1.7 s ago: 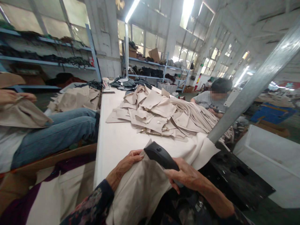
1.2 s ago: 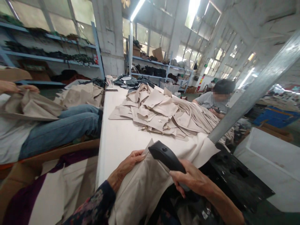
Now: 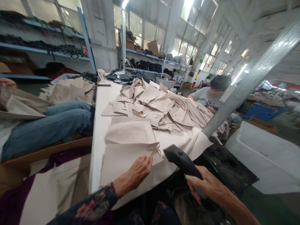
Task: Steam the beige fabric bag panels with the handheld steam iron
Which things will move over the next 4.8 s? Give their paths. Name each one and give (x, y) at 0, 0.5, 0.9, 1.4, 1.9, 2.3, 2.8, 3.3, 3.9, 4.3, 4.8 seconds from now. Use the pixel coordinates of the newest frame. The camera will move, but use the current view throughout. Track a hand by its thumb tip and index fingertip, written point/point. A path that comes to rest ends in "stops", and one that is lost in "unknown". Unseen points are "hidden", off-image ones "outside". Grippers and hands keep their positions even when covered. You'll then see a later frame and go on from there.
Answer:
black handheld steam iron: (182, 162) (168, 162) (151, 162) (163, 148) (162, 149) (177, 152) (161, 159) (158, 148) (159, 141) (162, 145) (155, 145)
beige fabric bag panel: (129, 153) (130, 150) (129, 148) (128, 147) (129, 145) (119, 130) (122, 141) (121, 141) (123, 141) (131, 137) (127, 167)
left hand: (144, 167)/(153, 162) (139, 142)/(142, 141) (136, 142)/(140, 141) (136, 142)/(140, 141) (141, 152)/(140, 147) (135, 138)/(141, 137) (135, 154)/(140, 147) (141, 157)/(139, 154) (139, 157)/(140, 155) (130, 122)/(131, 121) (131, 134)/(134, 135)
right hand: (186, 178)/(192, 187) (171, 178)/(176, 185) (154, 173)/(157, 176) (162, 159)/(167, 164) (163, 160)/(167, 166) (178, 165)/(183, 176) (162, 171)/(167, 177) (158, 157)/(162, 164) (158, 150)/(162, 156) (163, 154)/(166, 161) (156, 157)/(159, 161)

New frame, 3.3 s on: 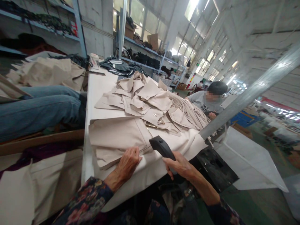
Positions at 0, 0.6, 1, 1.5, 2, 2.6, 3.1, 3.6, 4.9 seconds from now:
black handheld steam iron: (163, 149) (164, 142) (168, 146) (162, 147) (157, 152) (182, 151) (185, 159) (159, 151) (163, 148)
beige fabric bag panel: (120, 139) (121, 138) (130, 134) (130, 169) (136, 182) (88, 158) (112, 143) (113, 151) (114, 153)
left hand: (140, 157)/(139, 153) (139, 156)/(139, 155) (130, 118)/(131, 117) (135, 132)/(137, 134) (141, 149)/(146, 146) (111, 108)/(117, 109) (137, 151)/(144, 149) (131, 138)/(131, 143) (82, 154)/(88, 151)
right hand: (163, 159)/(167, 166) (163, 151)/(167, 158) (169, 156)/(172, 163) (164, 160)/(166, 164) (160, 168)/(162, 171) (184, 167)/(188, 177) (188, 174)/(193, 185) (161, 162)/(164, 167) (165, 158)/(170, 167)

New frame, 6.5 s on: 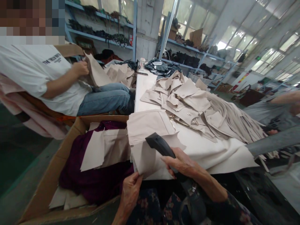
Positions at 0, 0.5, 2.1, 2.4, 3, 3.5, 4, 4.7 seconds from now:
black handheld steam iron: (161, 146) (206, 156) (211, 150) (215, 162) (219, 170) (224, 182) (197, 169) (206, 165)
beige fabric bag panel: (151, 139) (159, 140) hidden (164, 130) (169, 134) (171, 142) (171, 165) (142, 166)
left hand: (145, 174)/(147, 174) (161, 145)/(160, 141) unknown
right hand: (162, 158)/(167, 162) (208, 166)/(212, 178) (212, 160)/(215, 170) (218, 176)/(222, 185) (222, 185)/(225, 194) (228, 202)/(232, 212) (201, 190)/(201, 192) (207, 182)/(211, 190)

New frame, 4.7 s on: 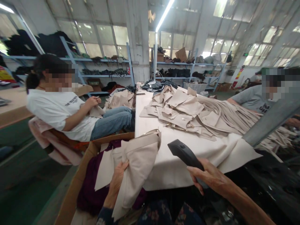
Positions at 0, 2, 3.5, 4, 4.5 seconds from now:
black handheld steam iron: (185, 155) (182, 149) (192, 165) (202, 163) (211, 161)
beige fabric bag panel: (138, 166) (148, 167) (127, 145) stops
left hand: (130, 159)/(132, 158) (136, 151)/(134, 147) unknown
right hand: (186, 167)/(193, 175) (184, 160)/(189, 166) (200, 178)/(194, 173) unknown

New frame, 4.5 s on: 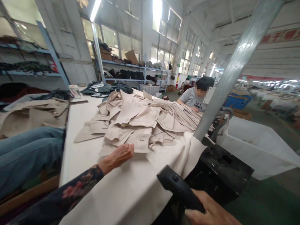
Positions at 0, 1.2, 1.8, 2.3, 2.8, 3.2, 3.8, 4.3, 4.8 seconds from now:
black handheld steam iron: (180, 189) (155, 158) (153, 157) (179, 191) (167, 173) (167, 153) (184, 152) (185, 175) (168, 185)
beige fabric bag panel: (129, 141) (123, 166) (124, 168) (133, 168) (143, 175) (135, 185) (121, 167) (128, 200) (131, 208)
left hand: (126, 152)/(134, 150) (130, 165)/(138, 157) (133, 165)/(139, 160) (140, 174)/(145, 174) (149, 158)/(151, 150) (144, 162)/(147, 153) (138, 144)/(142, 136) (105, 174)/(106, 170) (115, 163)/(117, 159)
right hand: (187, 211)/(183, 206) (156, 171)/(161, 178) (154, 167)/(158, 173) (183, 212)/(189, 222) (171, 194)/(173, 198) (167, 169)/(173, 178) (184, 167)/(192, 181) (189, 195)/(197, 206) (172, 204)/(178, 211)

